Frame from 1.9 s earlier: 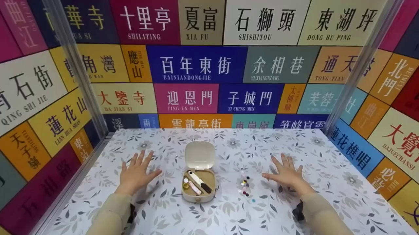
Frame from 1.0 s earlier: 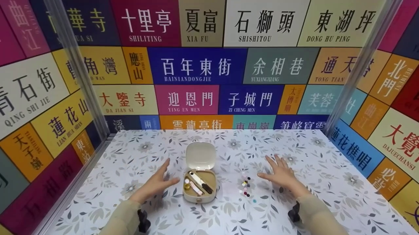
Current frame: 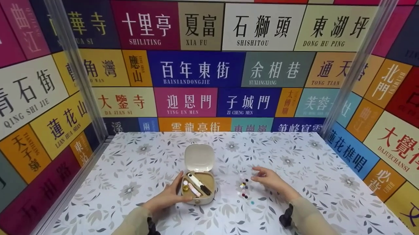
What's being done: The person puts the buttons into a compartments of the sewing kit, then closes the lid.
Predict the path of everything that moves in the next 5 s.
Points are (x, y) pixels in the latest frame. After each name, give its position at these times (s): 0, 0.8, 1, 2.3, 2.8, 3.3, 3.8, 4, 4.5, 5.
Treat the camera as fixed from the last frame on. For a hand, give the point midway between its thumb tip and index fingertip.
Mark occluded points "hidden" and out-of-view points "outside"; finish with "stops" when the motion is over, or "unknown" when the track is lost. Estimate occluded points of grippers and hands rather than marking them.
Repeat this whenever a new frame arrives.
right hand: (256, 169) (253, 176) (253, 177) (251, 178) (253, 178) (254, 177) stops

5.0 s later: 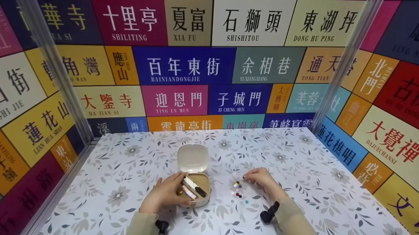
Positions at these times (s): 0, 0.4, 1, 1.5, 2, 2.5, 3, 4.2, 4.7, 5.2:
black button: (244, 178) (243, 178) (244, 177) (245, 175) (242, 174) (239, 174) (233, 173) (221, 175) (217, 177) (212, 178)
right hand: (248, 173) (248, 174) (249, 173) (249, 171) (247, 170) (244, 170) (238, 168) (226, 170) (222, 172) (217, 173)

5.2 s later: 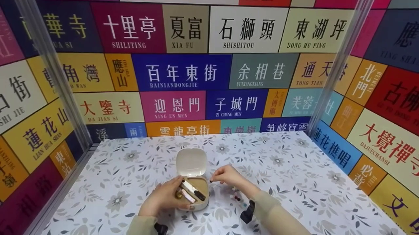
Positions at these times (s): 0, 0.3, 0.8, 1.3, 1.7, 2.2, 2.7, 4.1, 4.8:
black button: (211, 181) (208, 183) (205, 189) stops
right hand: (216, 176) (213, 179) (210, 183) (208, 185) (210, 182) (232, 172) (238, 172) (241, 182) (241, 179)

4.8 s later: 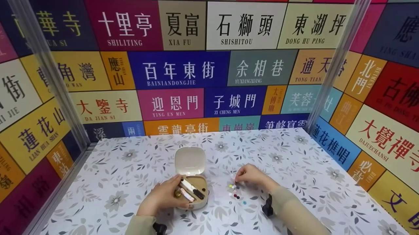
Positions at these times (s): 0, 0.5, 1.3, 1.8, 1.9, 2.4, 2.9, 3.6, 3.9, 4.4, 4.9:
dark red button: (236, 182) (236, 179) (231, 178) (224, 180) (222, 180) (215, 180) (209, 182) (205, 185) stops
right hand: (240, 177) (240, 173) (235, 172) (228, 174) (226, 175) (219, 175) (214, 176) (208, 179) stops

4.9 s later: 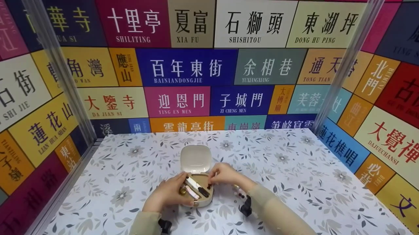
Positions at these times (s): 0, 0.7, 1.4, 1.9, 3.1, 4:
right hand: (213, 178) (236, 166) (242, 169) (241, 170) (244, 167) (243, 167)

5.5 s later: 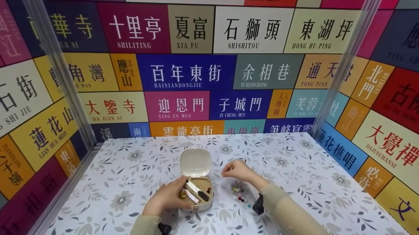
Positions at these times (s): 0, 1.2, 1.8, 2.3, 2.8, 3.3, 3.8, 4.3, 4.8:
pale pink button: (222, 176) (212, 178) (207, 180) (205, 185) (205, 187) stops
right hand: (226, 171) (216, 174) (211, 179) (208, 183) (208, 184) (208, 185) (215, 178) (231, 172) (242, 174)

